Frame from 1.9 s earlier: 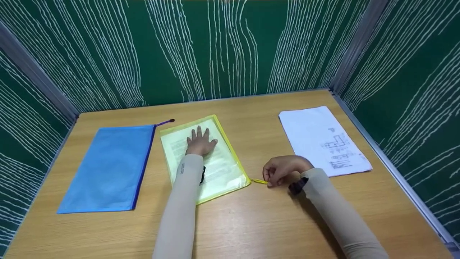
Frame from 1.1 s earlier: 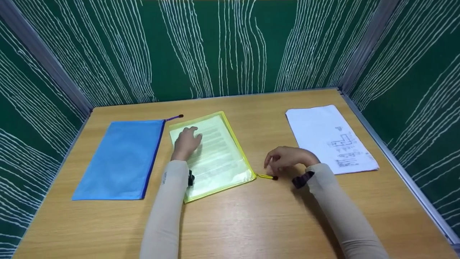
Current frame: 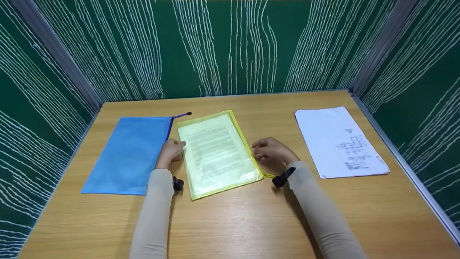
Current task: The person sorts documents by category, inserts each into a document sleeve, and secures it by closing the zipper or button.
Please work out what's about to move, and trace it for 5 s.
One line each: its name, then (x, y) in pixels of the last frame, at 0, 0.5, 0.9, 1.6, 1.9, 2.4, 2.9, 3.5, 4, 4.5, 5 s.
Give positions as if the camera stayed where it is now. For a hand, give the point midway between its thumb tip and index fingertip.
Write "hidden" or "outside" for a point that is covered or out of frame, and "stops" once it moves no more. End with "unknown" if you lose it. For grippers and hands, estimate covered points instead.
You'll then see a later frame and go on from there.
yellow zipper document sleeve: (218, 153) (218, 154) (219, 153) (224, 149) (232, 149) (246, 147) (259, 146) (268, 143) stops
left hand: (191, 140) (194, 145) (195, 148) (202, 143) (209, 141) (224, 138) (236, 137) (244, 137) (247, 138) (247, 135) (241, 134)
right hand: (262, 147) (256, 152) (256, 151) (263, 149) (270, 148) (286, 147) (298, 146) (308, 144) (311, 145) (311, 146) (313, 141)

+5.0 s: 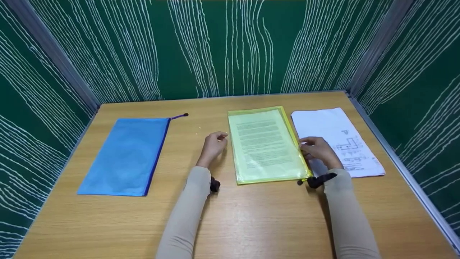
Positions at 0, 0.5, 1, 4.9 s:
blue zipper document sleeve: (129, 156) (129, 156) (129, 156) (150, 155)
white paper with technical drawing: (336, 142) (336, 142) (336, 142) (323, 133)
left hand: (236, 136) (221, 133) (196, 132) (190, 147)
right hand: (308, 142) (322, 133) (347, 130) (364, 141)

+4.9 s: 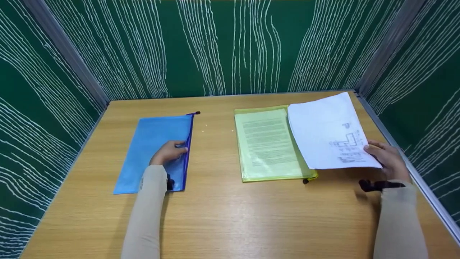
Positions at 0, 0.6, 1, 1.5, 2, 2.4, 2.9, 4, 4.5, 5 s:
blue zipper document sleeve: (157, 151) (168, 151) (172, 151) (173, 151) (177, 150) (185, 149) stops
white paper with technical drawing: (331, 132) (319, 136) (305, 134) (291, 132) (277, 132) (267, 134) (261, 138) (254, 138) (251, 141) (248, 144)
left hand: (196, 144) (205, 144) (210, 144) (210, 143) (214, 142) (220, 142) (224, 141) stops
right hand: (373, 141) (359, 141) (346, 137) (330, 134) (316, 133) (306, 135) (299, 137) (290, 142) (285, 145) (283, 145)

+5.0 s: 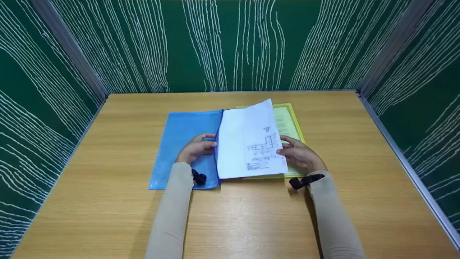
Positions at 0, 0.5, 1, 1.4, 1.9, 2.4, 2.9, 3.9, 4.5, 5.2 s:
white paper with technical drawing: (249, 141) (249, 144) (248, 142) (248, 142) (247, 142) (244, 143) (243, 142) (241, 145) (240, 143) (236, 144)
right hand: (284, 143) (283, 140) (280, 141) (278, 144) (275, 144) (271, 144) (269, 147) (266, 142) (264, 142) (255, 143)

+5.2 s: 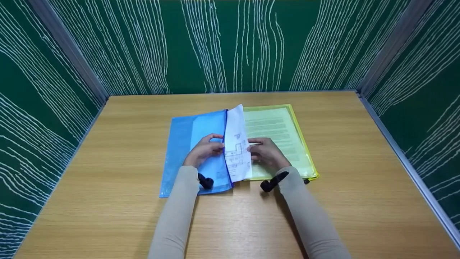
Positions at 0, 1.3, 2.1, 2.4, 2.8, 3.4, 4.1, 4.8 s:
left hand: (233, 140) (235, 139) (236, 140) (236, 140) (236, 140) (237, 143) (240, 144) (231, 130)
right hand: (255, 144) (244, 145) (240, 146) (239, 146) (238, 148) (239, 149) (245, 147) (252, 138)

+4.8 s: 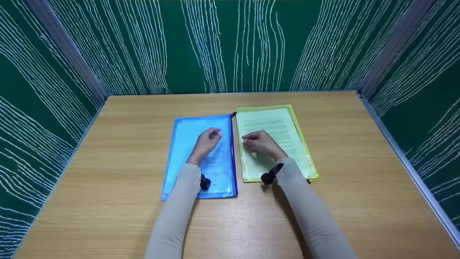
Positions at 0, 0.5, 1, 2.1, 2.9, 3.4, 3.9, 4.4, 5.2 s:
right hand: (252, 139) (255, 129) (256, 122) (243, 110) (245, 117) (250, 115) (253, 121) (251, 124) (254, 129)

